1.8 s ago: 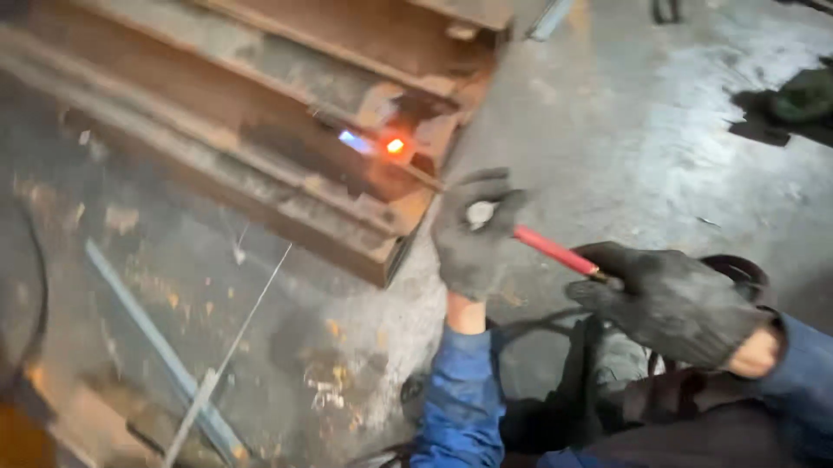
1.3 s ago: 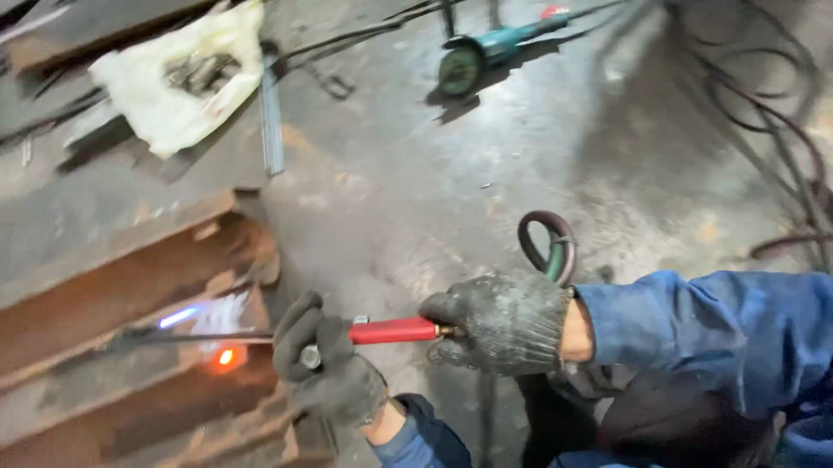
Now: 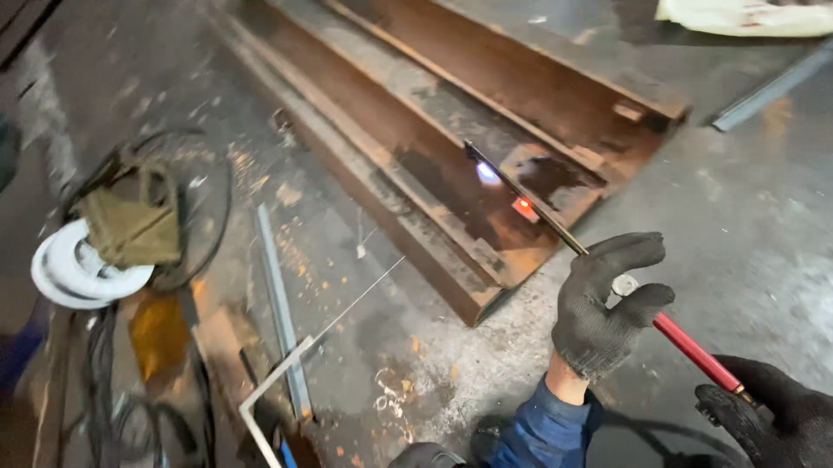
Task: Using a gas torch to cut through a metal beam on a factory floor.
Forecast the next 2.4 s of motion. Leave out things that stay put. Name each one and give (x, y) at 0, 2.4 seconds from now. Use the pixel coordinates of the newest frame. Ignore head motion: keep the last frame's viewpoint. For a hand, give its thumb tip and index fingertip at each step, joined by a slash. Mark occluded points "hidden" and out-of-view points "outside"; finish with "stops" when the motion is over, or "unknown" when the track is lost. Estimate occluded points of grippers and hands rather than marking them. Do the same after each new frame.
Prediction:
gas cutting torch with red handle: (661, 321) (622, 342)
left hand: (676, 299)/(658, 261) (627, 311)/(617, 277)
right hand: (707, 377)/(714, 348) (775, 392)/(794, 382)

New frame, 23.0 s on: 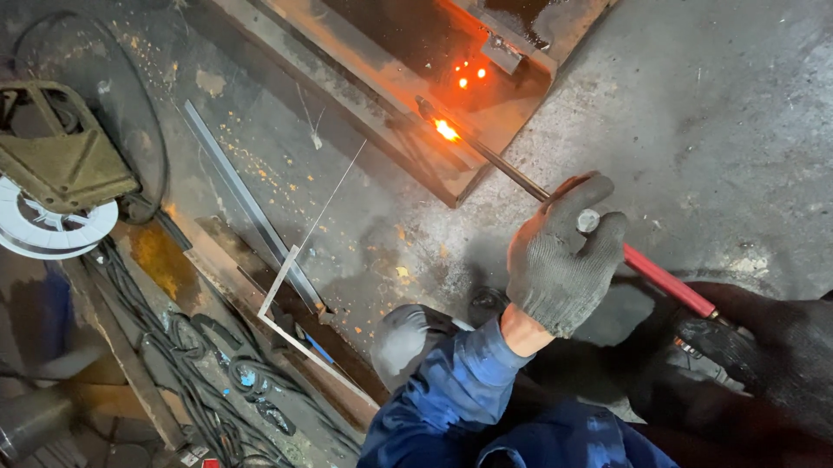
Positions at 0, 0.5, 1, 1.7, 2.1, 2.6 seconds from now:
gas cutting torch with red handle: (630, 256) (623, 249) (662, 211) (701, 190) (701, 180) (613, 233)
left hand: (618, 222)/(603, 188) (625, 218)/(598, 193) (673, 260)/(622, 191) (653, 250)/(663, 222) (636, 251)/(654, 227) (631, 278)/(563, 209)

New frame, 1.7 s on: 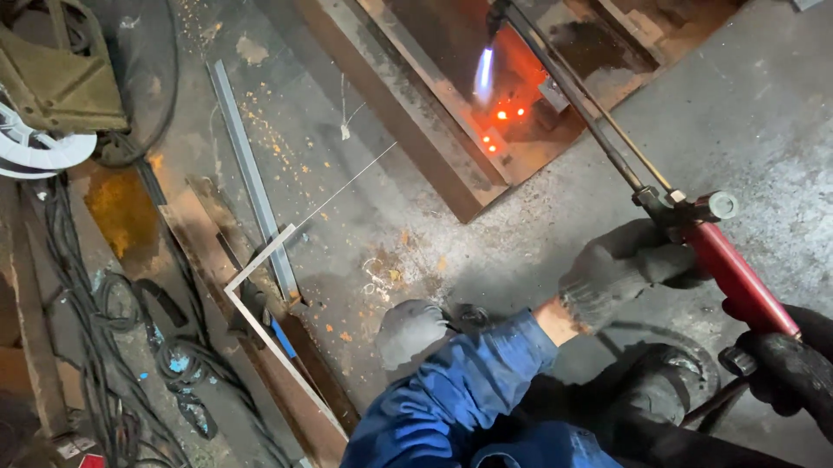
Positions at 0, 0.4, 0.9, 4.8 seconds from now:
gas cutting torch with red handle: (698, 234) (689, 232) (642, 240) (626, 266)
left hand: (676, 257)/(683, 240) (654, 262)/(668, 247) (675, 263)/(631, 193) (627, 245)/(617, 219)
right hand: (769, 342)/(754, 308) (729, 340)/(728, 345) (699, 335)/(704, 310) unknown

